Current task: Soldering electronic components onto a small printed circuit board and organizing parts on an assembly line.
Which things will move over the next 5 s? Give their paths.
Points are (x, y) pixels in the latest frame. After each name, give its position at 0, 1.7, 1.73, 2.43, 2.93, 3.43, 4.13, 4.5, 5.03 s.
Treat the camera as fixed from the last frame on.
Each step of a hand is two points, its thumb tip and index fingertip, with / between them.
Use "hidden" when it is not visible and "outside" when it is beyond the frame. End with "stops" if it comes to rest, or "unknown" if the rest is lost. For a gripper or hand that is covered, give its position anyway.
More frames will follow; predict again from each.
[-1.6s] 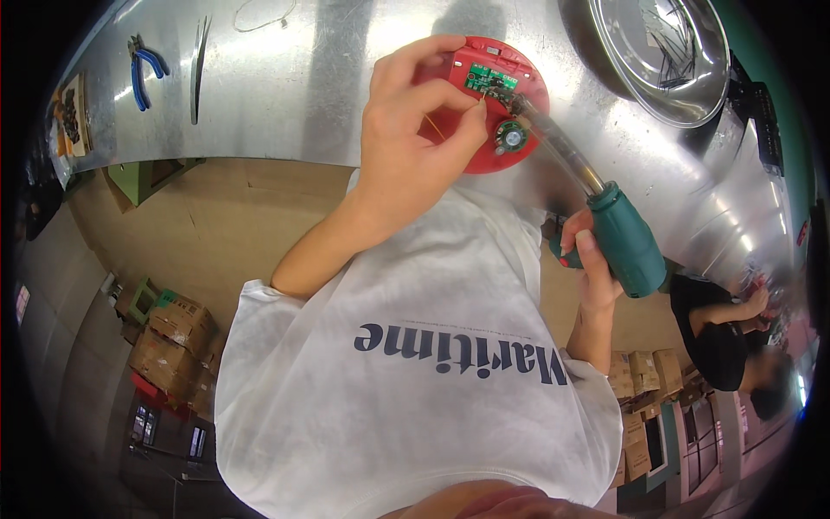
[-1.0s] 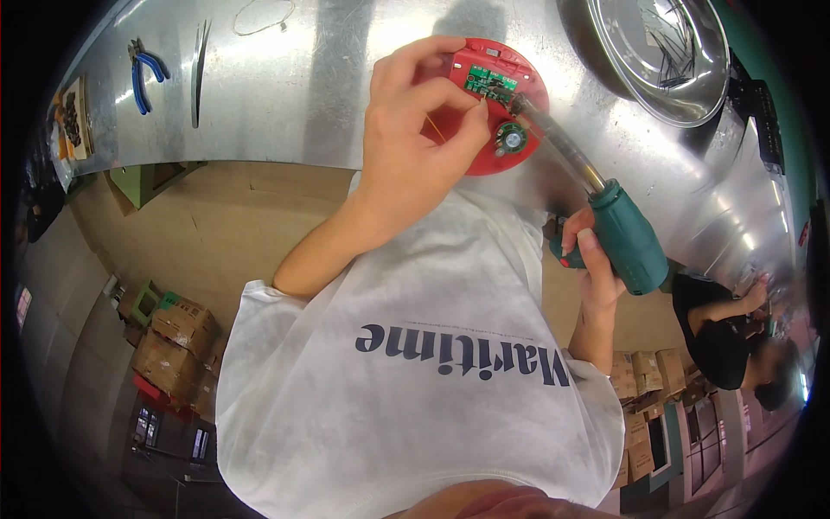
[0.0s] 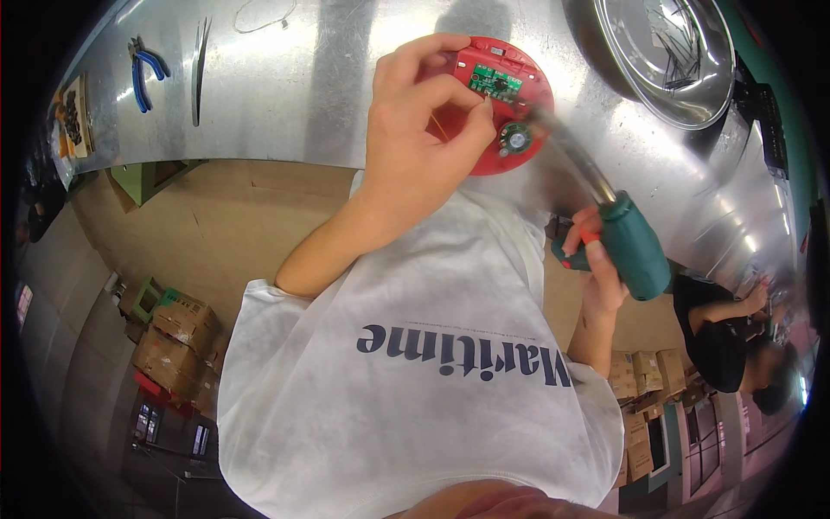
green soldering gun: (624, 230) (645, 245) (646, 245) (649, 246) (660, 211) (656, 194) (665, 202) (660, 222) (647, 217)
left hand: (482, 109)/(477, 109) outside (665, 14)/outside (656, 1)/outside (571, 192)/(580, 184) (544, 194)/(548, 182) unknown
right hand: (582, 242)/(583, 219) (630, 253)/(618, 229) (630, 252)/(619, 229) (632, 251)/(621, 227) (607, 208)/(628, 186) (581, 192)/(618, 164) (599, 192)/(636, 177) (600, 208)/(632, 192) (578, 215)/(613, 195)

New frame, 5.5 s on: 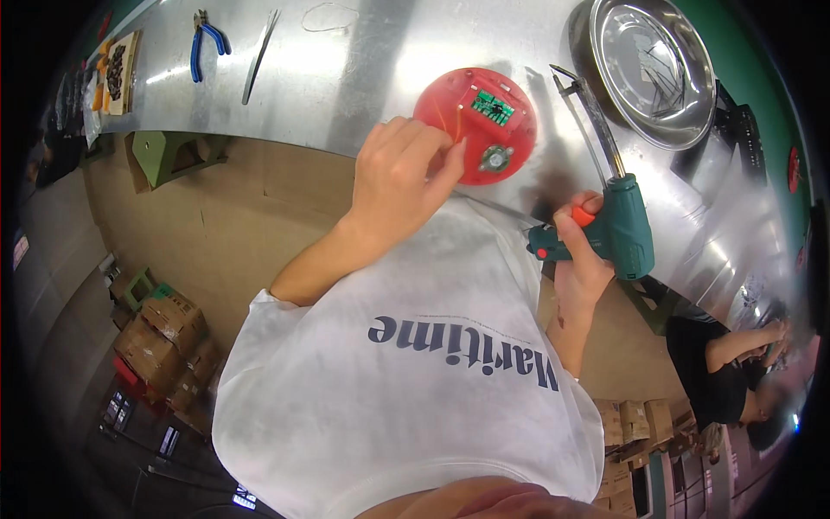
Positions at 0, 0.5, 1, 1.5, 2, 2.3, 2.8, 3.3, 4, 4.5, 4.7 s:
green soldering gun: (622, 217) (592, 165) (588, 155) (589, 154) (590, 152) (592, 153) (610, 239) (605, 243) (628, 244) (627, 245) (635, 254)
red disc with circuit board: (475, 126) (475, 126) (475, 126) (475, 126) (475, 126) (475, 126) (489, 124) (492, 125) (494, 126) (495, 121) (496, 119)
left hand: (455, 150)/(445, 153) (474, 174)/(487, 159) (486, 189)/(495, 173) (491, 182)/(492, 175) (497, 178)/(498, 173) (492, 178)/(496, 171) (490, 135)/(489, 130) (489, 134)/(489, 128) (489, 135)/(488, 130) (484, 133)/(479, 131) (477, 137)/(483, 106)
right hand: (557, 221)/(589, 202) (519, 187)/(545, 156) (517, 171)/(543, 145) (520, 179)/(541, 149) (528, 170)/(543, 144) (531, 169)/(545, 143) (569, 244)/(572, 229) (576, 243)/(577, 227) (603, 256)/(595, 229) (600, 256)/(595, 229) (611, 261)/(604, 237)

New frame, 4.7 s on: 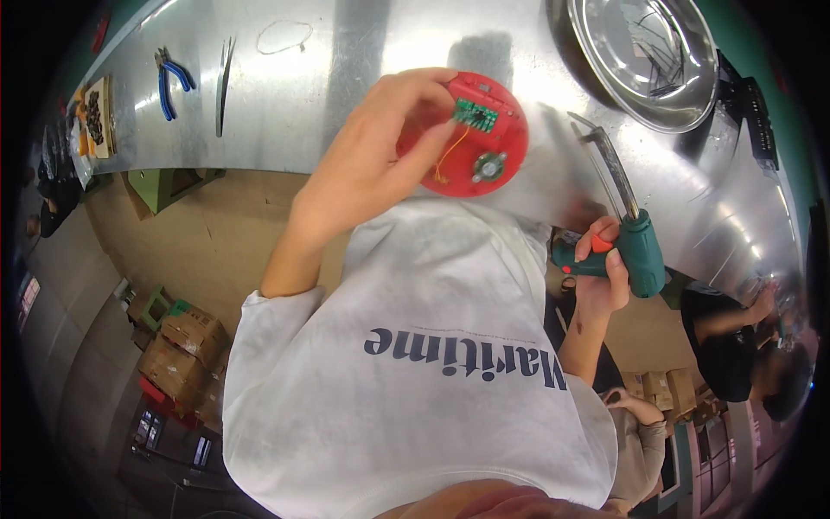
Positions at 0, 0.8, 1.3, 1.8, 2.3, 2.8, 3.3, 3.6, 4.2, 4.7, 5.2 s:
green soldering gun: (638, 247) (633, 256) (637, 254) (644, 258) (606, 163) (582, 141) (584, 134) (565, 135) (595, 200) (584, 185) (569, 169)
red disc with circuit board: hidden hidden hidden hidden hidden hidden hidden hidden (420, 153) (443, 138) (443, 138)
left hand: (454, 145)/(457, 110) outside (622, 4)/outside (607, 34)/(595, 19) (487, 184)/(491, 173) (209, 1)/(213, 2) unknown
right hand: (613, 256)/(605, 229) (612, 266)/(606, 234) (620, 263)/(606, 239) (627, 265)/(613, 240) (530, 186)/(556, 148) (501, 169)/(531, 136) (511, 172)/(543, 136) (492, 170)/(519, 145) (516, 217)/(547, 186) (509, 211)/(538, 179) (491, 206)/(516, 166)

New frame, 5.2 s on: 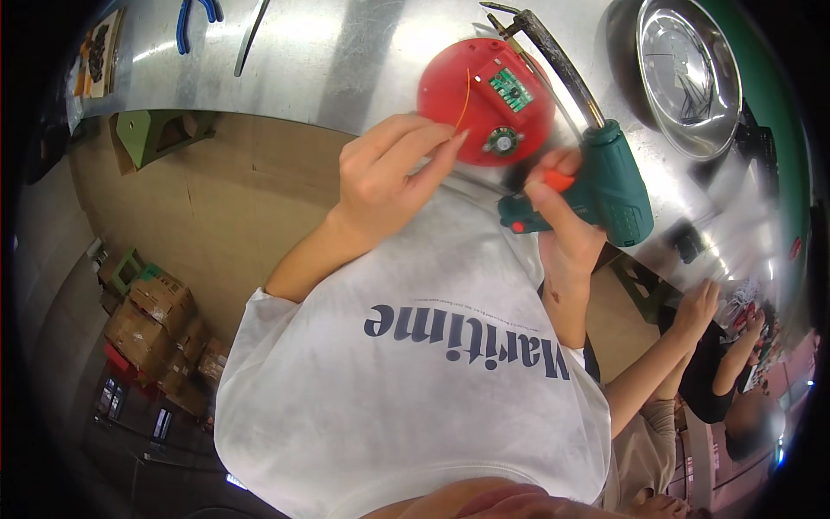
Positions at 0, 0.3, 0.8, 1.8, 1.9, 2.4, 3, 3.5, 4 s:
green soldering gun: (611, 173) (605, 163) (603, 157) (593, 137) (593, 137) (597, 144) (600, 146) (602, 152) (604, 218)
red disc with circuit board: (485, 103) (485, 103) (485, 103) (485, 103) (485, 103) (485, 103) (485, 103) (485, 103) (498, 120)
left hand: (455, 137)/(449, 131) (478, 160)/(484, 145) (505, 185)/(507, 174) (501, 176)/(504, 170) (500, 175)/(503, 169) (498, 173)/(501, 163) (497, 174)/(506, 164) (491, 172)/(502, 162) (495, 130)/(496, 123)
right hand: (531, 194)/(561, 160) (523, 185)/(556, 149) (519, 178)/(552, 143) (529, 160)/(547, 129) (532, 159)/(546, 129) (530, 162)/(546, 139) (536, 164)/(549, 140) (539, 167)/(553, 146) (561, 219)/(563, 201)

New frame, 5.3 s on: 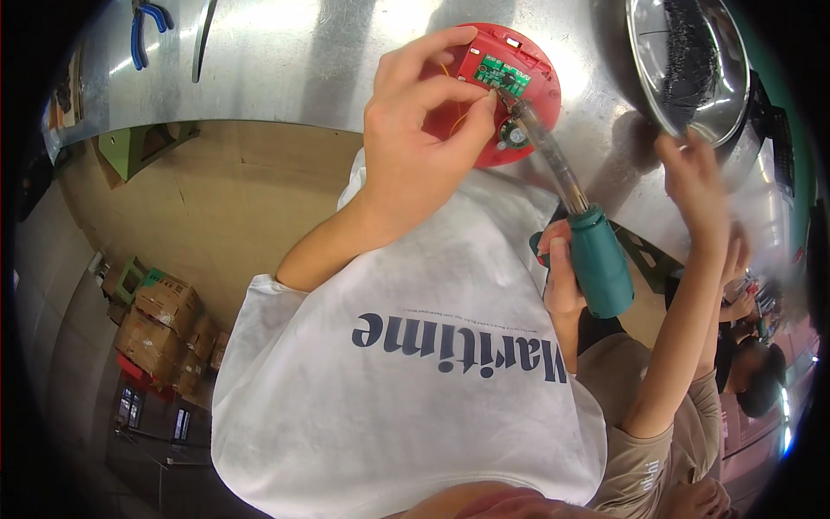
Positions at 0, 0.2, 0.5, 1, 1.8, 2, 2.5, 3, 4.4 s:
green soldering gun: (594, 249) (595, 250) (610, 249) (606, 238) (613, 223) (628, 226) (664, 234) (674, 244) (672, 257)
right hand: (679, 139)/(674, 134) (556, 240)/(557, 231) (571, 252)/(571, 220) (568, 240)/(564, 216) (574, 228)/(573, 205) (594, 225)/(590, 205) (640, 225)/(637, 205) (659, 248)/(649, 217) (659, 256)/(652, 235)

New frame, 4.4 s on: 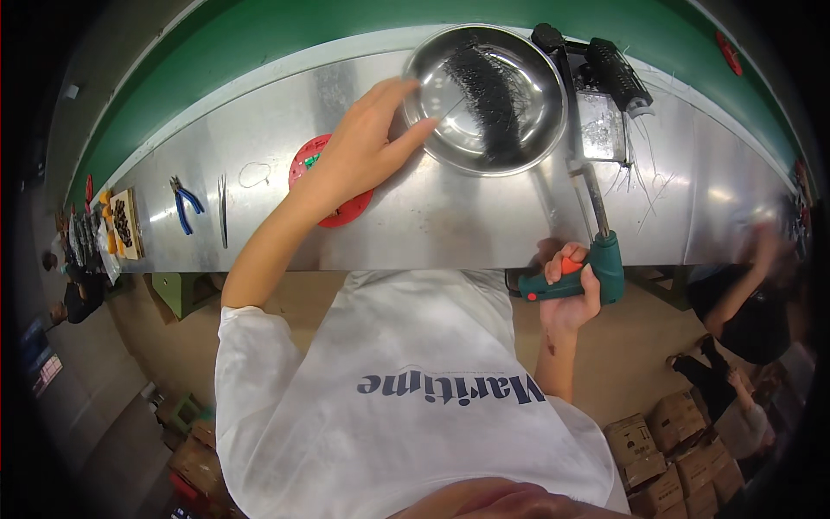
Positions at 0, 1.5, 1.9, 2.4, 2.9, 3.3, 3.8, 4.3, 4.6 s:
red disc with circuit board: (331, 180) (331, 180) (331, 180) (331, 180) (331, 180) (331, 180) (377, 183) (403, 187) (403, 187)
steel bowl: (485, 100) (487, 101) (487, 101) (487, 101) (502, 102) stops
bundle of black sleeves: (547, 38) (547, 38) (552, 47) (480, 55) (494, 56) stops
left hand: (434, 124)/(419, 86) (479, 123)/(495, 92) (558, 59)/(561, 33) (501, 47)/(496, 15) (470, 48)/(473, 32) (370, 53)/(366, 31) (373, 167)/(375, 140) (484, 120)/(487, 109) (486, 119)/(490, 113)

